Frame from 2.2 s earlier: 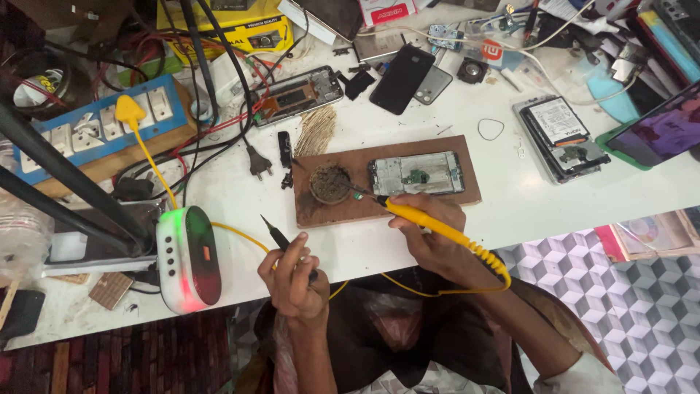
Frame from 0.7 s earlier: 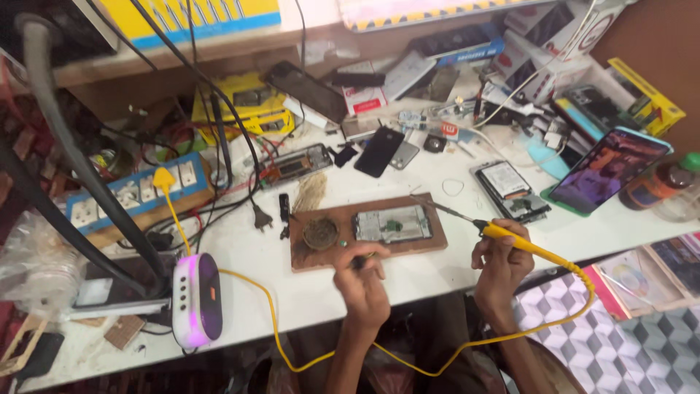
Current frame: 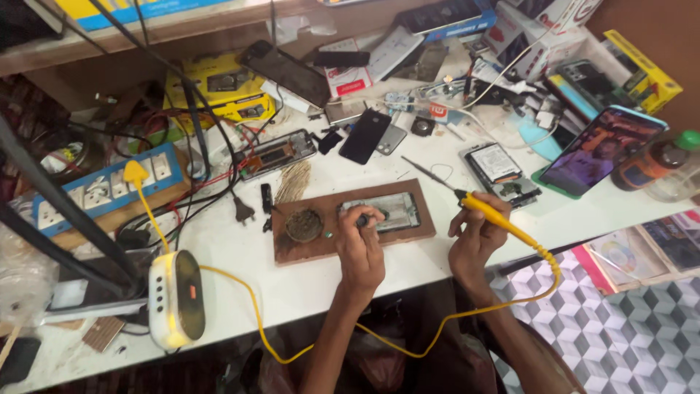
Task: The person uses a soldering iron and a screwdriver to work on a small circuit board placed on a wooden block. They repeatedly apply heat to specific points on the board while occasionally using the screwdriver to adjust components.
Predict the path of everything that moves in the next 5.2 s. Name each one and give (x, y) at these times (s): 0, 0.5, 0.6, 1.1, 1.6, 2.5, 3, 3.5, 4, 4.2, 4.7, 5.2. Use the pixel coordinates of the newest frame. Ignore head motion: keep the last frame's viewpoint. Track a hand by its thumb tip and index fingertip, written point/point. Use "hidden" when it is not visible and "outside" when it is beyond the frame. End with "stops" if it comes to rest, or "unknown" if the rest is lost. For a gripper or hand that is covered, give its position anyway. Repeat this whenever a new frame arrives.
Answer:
yellow soldering iron: (481, 208) (475, 217) (473, 223) (468, 227) (471, 226) (472, 221) (469, 224) (473, 223) (470, 228) stops
black and green screwdriver: (364, 220) (363, 240) (351, 232) (345, 234) (359, 233) (350, 234) (340, 224) (365, 222) (339, 206) (344, 199) (347, 193) (342, 201)
small green circuit board: (382, 214) (384, 221) (382, 224) (371, 219) (380, 214) (371, 220) (373, 223) (371, 219) (369, 216) (369, 216) (369, 214) (366, 222)
left hand: (371, 228)/(372, 212) (371, 243)/(370, 232) (360, 238)/(360, 227) (348, 233)/(350, 225) (366, 233)/(366, 227) (356, 238)/(358, 230) (348, 223)/(349, 215) (370, 222)/(372, 215) (347, 207)/(348, 198) (348, 199)/(351, 191) (352, 193)/(356, 181) (345, 197)/(351, 183)
right hand: (476, 214)/(475, 202) (470, 220)/(471, 210) (465, 223)/(469, 213) (459, 229)/(465, 214) (465, 230)/(471, 215) (466, 228)/(473, 211) (468, 232)/(472, 214) (469, 231)/(473, 213) (472, 228)/(470, 219) (469, 226)/(467, 223) (472, 231)/(468, 223) (479, 222)/(472, 220)

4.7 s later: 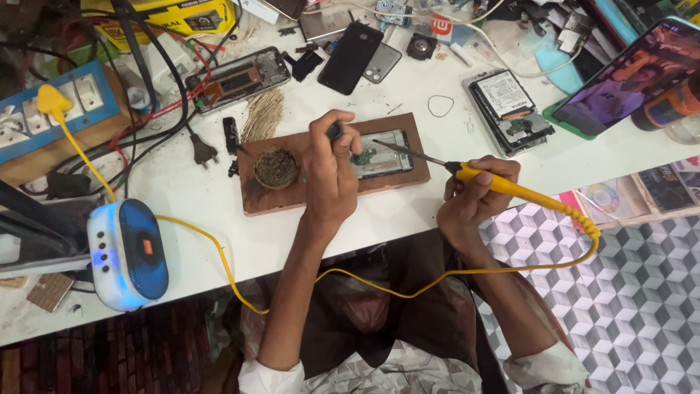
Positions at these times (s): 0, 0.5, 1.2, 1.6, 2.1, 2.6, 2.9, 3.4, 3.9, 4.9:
yellow soldering iron: (481, 178) (485, 175) (486, 177) (484, 178) (488, 179) (488, 175) (486, 178) (488, 172) (474, 163) (472, 157)
black and green screwdriver: (338, 134) (332, 144) (330, 137) (341, 133) (341, 145) (343, 125) (347, 121) (347, 117) (350, 120) (356, 121)
left hand: (344, 133)/(349, 117) (335, 139)/(343, 120) (333, 136)/(342, 114) (344, 131)/(351, 112) (346, 145)/(353, 127) (348, 124)/(352, 102) (354, 120)/(359, 102) (352, 113)/(361, 92) (360, 117)/(368, 92) (364, 119)/(374, 99)
right hand: (487, 178)/(480, 167) (497, 168)/(486, 164) (496, 168)/(488, 167) (495, 169)/(485, 168) (495, 171)/(487, 167) (492, 169)/(487, 165) (493, 175)/(487, 168) (495, 159)/(485, 163) (479, 149)/(471, 154) (476, 142)/(466, 148)

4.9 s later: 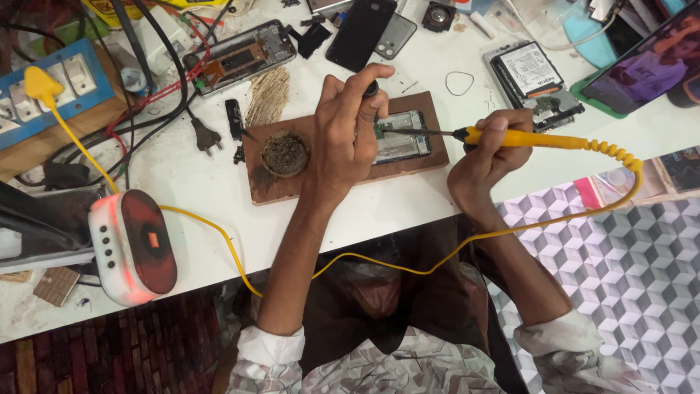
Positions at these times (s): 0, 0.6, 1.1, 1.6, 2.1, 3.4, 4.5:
yellow soldering iron: (494, 137) (491, 138) (473, 105) (428, 53) (428, 51) (440, 47) (441, 52)
left hand: (381, 94)/(392, 71) (382, 96)/(394, 73) (374, 90)/(386, 69) (371, 97)/(383, 71) (373, 94)/(380, 66) (370, 106)/(386, 78) (381, 97)/(382, 62)
right hand: (501, 121)/(488, 126) (496, 120)/(484, 128) (445, 86)/(444, 103) (394, 54)/(400, 66) (393, 50)/(400, 60) (395, 59)/(404, 71) (401, 55)/(408, 70)

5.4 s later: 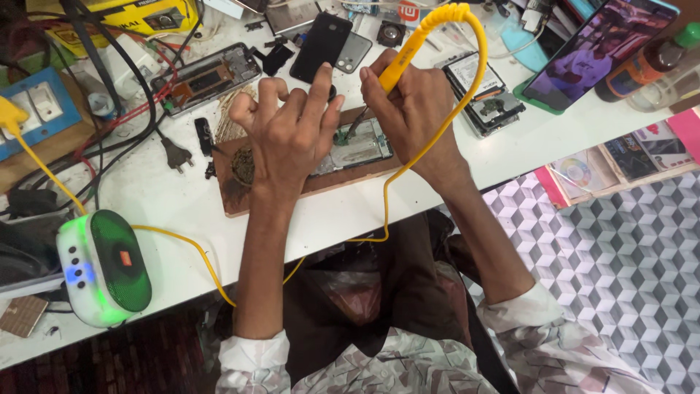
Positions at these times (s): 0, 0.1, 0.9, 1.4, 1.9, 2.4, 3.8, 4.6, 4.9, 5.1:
yellow soldering iron: (398, 67) (400, 64) (384, 83) (387, 78) (420, 78) (418, 80) (439, 116) (473, 153) (455, 150) (447, 150)
black and green screwdriver: (330, 98) (325, 95) (275, 237) (320, 228) (313, 197) (325, 104) stops
left hand: (335, 93)/(323, 65) (334, 89)/(319, 61) (304, 256)/(283, 252) (343, 252)/(328, 246) (323, 201)/(315, 190) (324, 105)/(324, 88) (331, 92)/(320, 91) stops
right hand: (361, 74)/(369, 89) (364, 74)/(370, 89) (352, 82)/(357, 96) (353, 77)/(360, 95) (387, 72)/(392, 100) (383, 78)/(385, 94) (408, 99)/(402, 125) (485, 135)/(465, 145) (460, 131)/(444, 141) (447, 134)/(433, 143)

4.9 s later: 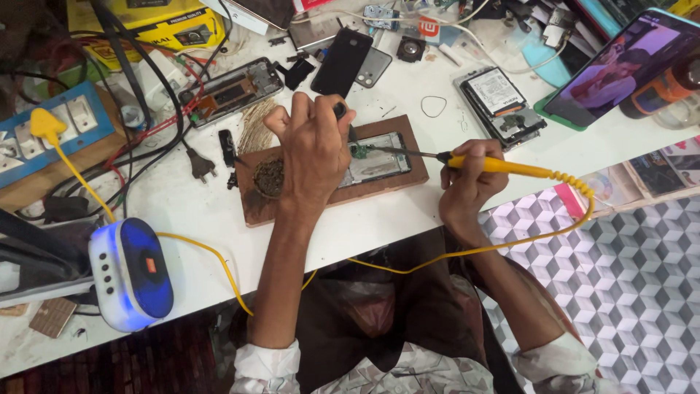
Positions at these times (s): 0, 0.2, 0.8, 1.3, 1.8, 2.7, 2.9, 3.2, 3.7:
yellow soldering iron: (475, 163) (466, 163) (468, 164) (471, 163) (469, 168) (470, 170) (476, 174) (476, 171) (479, 179)
black and green screwdriver: (346, 121) (345, 118) (347, 118) (347, 115) (345, 117) (349, 119) (318, 161) (270, 248) (237, 227)
left hand: (354, 110)/(342, 103) (354, 108)/(341, 102) (357, 109)/(342, 102) (359, 103)/(341, 99) (356, 104)/(339, 104) (365, 116)/(348, 107) (349, 165)/(334, 149) (277, 258)/(266, 253) (244, 252)/(241, 239)

